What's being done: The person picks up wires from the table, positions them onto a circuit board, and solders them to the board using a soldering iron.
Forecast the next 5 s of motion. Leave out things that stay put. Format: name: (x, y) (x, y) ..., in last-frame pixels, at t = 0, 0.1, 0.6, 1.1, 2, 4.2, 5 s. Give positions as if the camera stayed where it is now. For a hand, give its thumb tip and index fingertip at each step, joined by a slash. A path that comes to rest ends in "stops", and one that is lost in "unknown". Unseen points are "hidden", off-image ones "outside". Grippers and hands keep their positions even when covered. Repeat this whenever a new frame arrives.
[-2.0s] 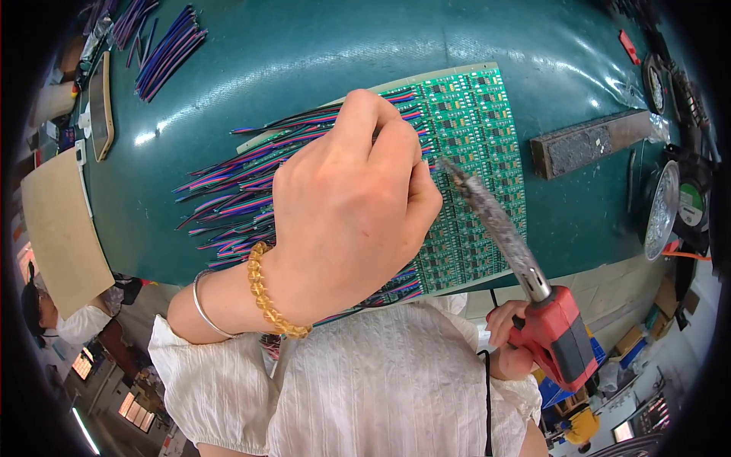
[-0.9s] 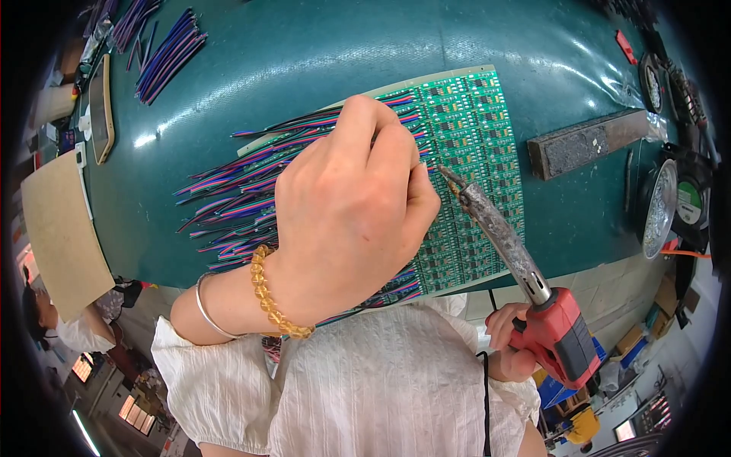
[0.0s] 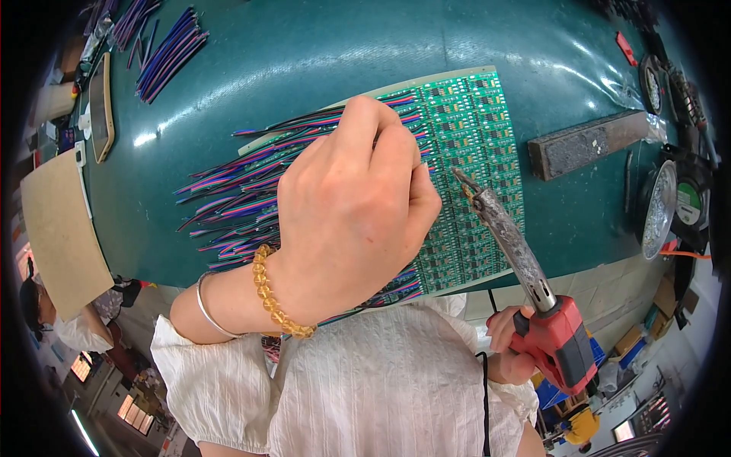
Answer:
red soldering gun: (541, 297) (541, 297) (579, 273) (579, 280) (587, 285) (541, 300) (538, 296)
multicolored ribbon wire: hidden hidden hidden (187, 41) (227, 80) (382, 184) (381, 185)
left hand: (402, 166)/(398, 166) (401, 164)/(398, 164) (399, 156)/(380, 151) (203, 48)/(200, 42) (239, 55)/(244, 47) (408, 181)/(409, 181) (408, 183)/(408, 182)
right hand: (495, 369)/(501, 339) (495, 364)/(501, 338) (551, 363)/(550, 276) (552, 363)/(553, 286) (559, 366)/(555, 287) (494, 372)/(503, 340) (495, 357)/(500, 343)

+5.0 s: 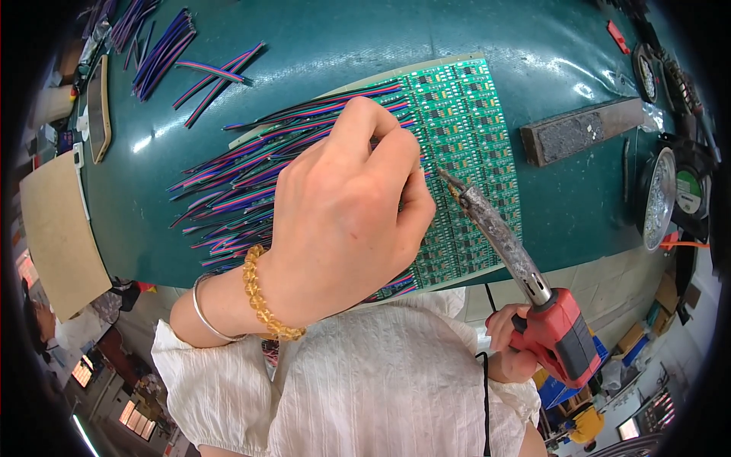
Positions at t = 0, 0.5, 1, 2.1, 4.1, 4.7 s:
right hand: (495, 355)/(500, 341) (495, 367)/(498, 343) (495, 356)/(498, 341) (498, 357)/(496, 344) (519, 349)/(500, 339) (525, 365)/(503, 337)

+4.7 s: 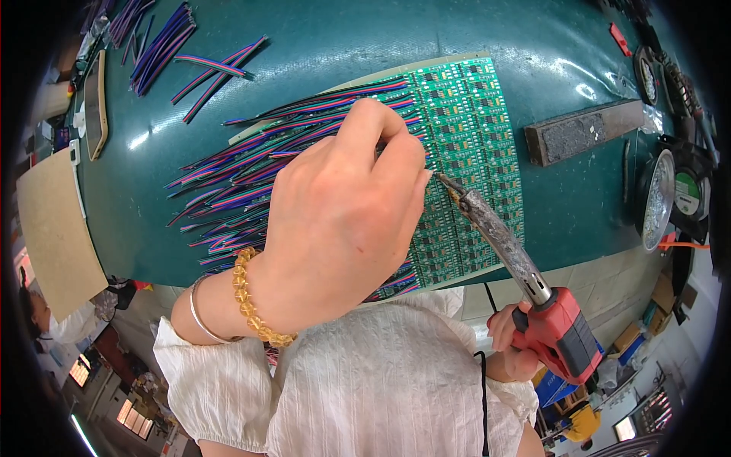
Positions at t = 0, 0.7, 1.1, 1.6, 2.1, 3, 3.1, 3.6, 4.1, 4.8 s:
red soldering gun: (539, 294) (543, 296) (548, 293) (575, 284) (628, 308) (568, 311) (569, 316) (545, 303) (550, 306) (539, 304)
multicolored ribbon wire: (214, 64) (214, 64) (214, 64) (214, 64) (182, 77) (383, 202) (388, 197) (383, 189) stops
left hand: (403, 173)/(402, 171) (407, 177)/(404, 172) (405, 176)/(404, 170) (264, 107)/(251, 96) (187, 88)/(190, 81) (402, 196)/(401, 196) (404, 192)/(408, 192) stops
right hand: (526, 364)/(503, 335) (524, 369)/(507, 335) (525, 370)/(509, 327) (551, 364)/(547, 286) (578, 371)/(599, 299) (534, 379)/(541, 303) (535, 381)/(538, 303) (532, 386)/(511, 336) (502, 360)/(508, 347) (501, 359)/(502, 343)

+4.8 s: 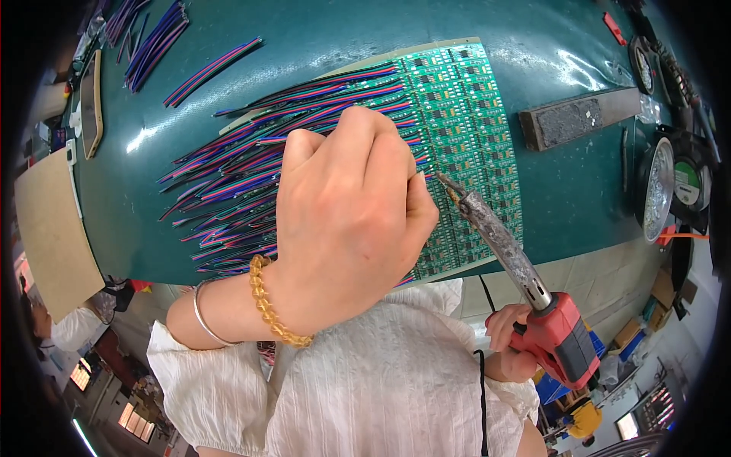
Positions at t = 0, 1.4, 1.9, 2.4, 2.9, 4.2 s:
red soldering gun: (539, 298) (545, 299) (536, 286) (538, 286) (556, 291) (573, 282)
multicolored ribbon wire: (209, 69) (209, 69) (209, 69) (209, 69) (209, 69) (187, 49)
left hand: (394, 181)/(400, 179) (399, 181)/(403, 177) (394, 181)/(400, 179) (394, 180)/(400, 178) (396, 177)/(400, 176) (216, 34)/(210, 37)
right hand: (501, 355)/(501, 339) (501, 359)/(506, 343) (502, 350)/(500, 336) (499, 350)/(500, 337) (524, 382)/(526, 290) (550, 365)/(545, 282)

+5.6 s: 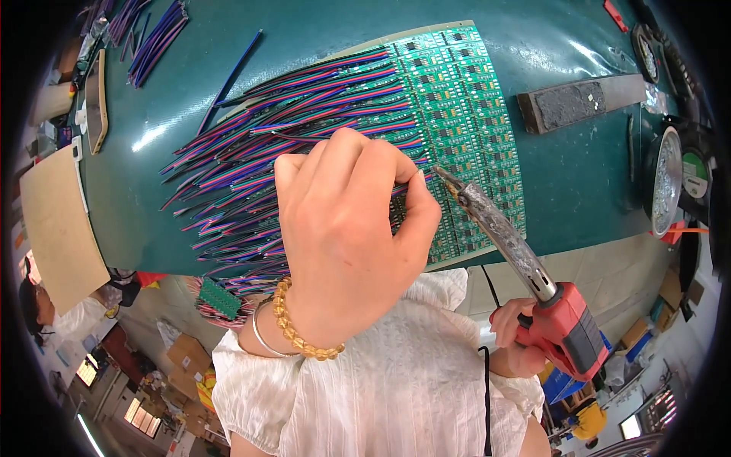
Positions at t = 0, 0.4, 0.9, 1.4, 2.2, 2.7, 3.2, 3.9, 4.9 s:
red soldering gun: (545, 290) (554, 298) (542, 301) (536, 303) (546, 300) (546, 292) (545, 297) (549, 297) (560, 284)
right hand: (509, 353)/(509, 335) (510, 353)/(505, 337) (508, 357)/(507, 338) (518, 351)/(510, 341) (516, 378)/(519, 332) (517, 373)/(508, 337) (520, 373)/(508, 340) (514, 375)/(509, 339) (534, 375)/(536, 278)

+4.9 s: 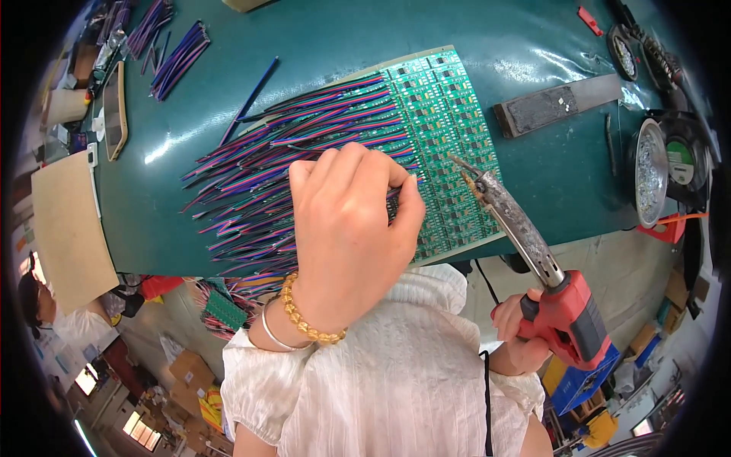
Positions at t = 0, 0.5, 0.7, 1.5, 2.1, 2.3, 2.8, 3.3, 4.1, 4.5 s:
red soldering gun: (553, 278) (528, 271) (526, 269) (538, 273) (567, 268) (558, 264) (561, 267) (573, 277) (561, 305) (541, 295)
multicolored ribbon wire: (249, 101) (249, 101) (249, 101) (249, 101) (249, 101) (247, 97) (240, 90) (363, 236) (380, 199) (383, 196)
left hand: (401, 183)/(393, 192) (403, 182)/(394, 182) (403, 180)/(395, 182) (402, 183)/(396, 184) (289, 103)/(271, 98) (263, 67)/(253, 62) (254, 72)/(254, 58) (387, 226)/(383, 219) (406, 194)/(403, 198) (409, 195)/(409, 197)
right hand: (533, 366)/(530, 276) (530, 360)/(521, 275) (526, 356)/(517, 274) (530, 360)/(522, 278) (552, 351)/(543, 273) (548, 351)/(538, 271) (547, 352)/(538, 273) (553, 357)/(542, 274) (538, 389)/(529, 304) (532, 374)/(523, 324)

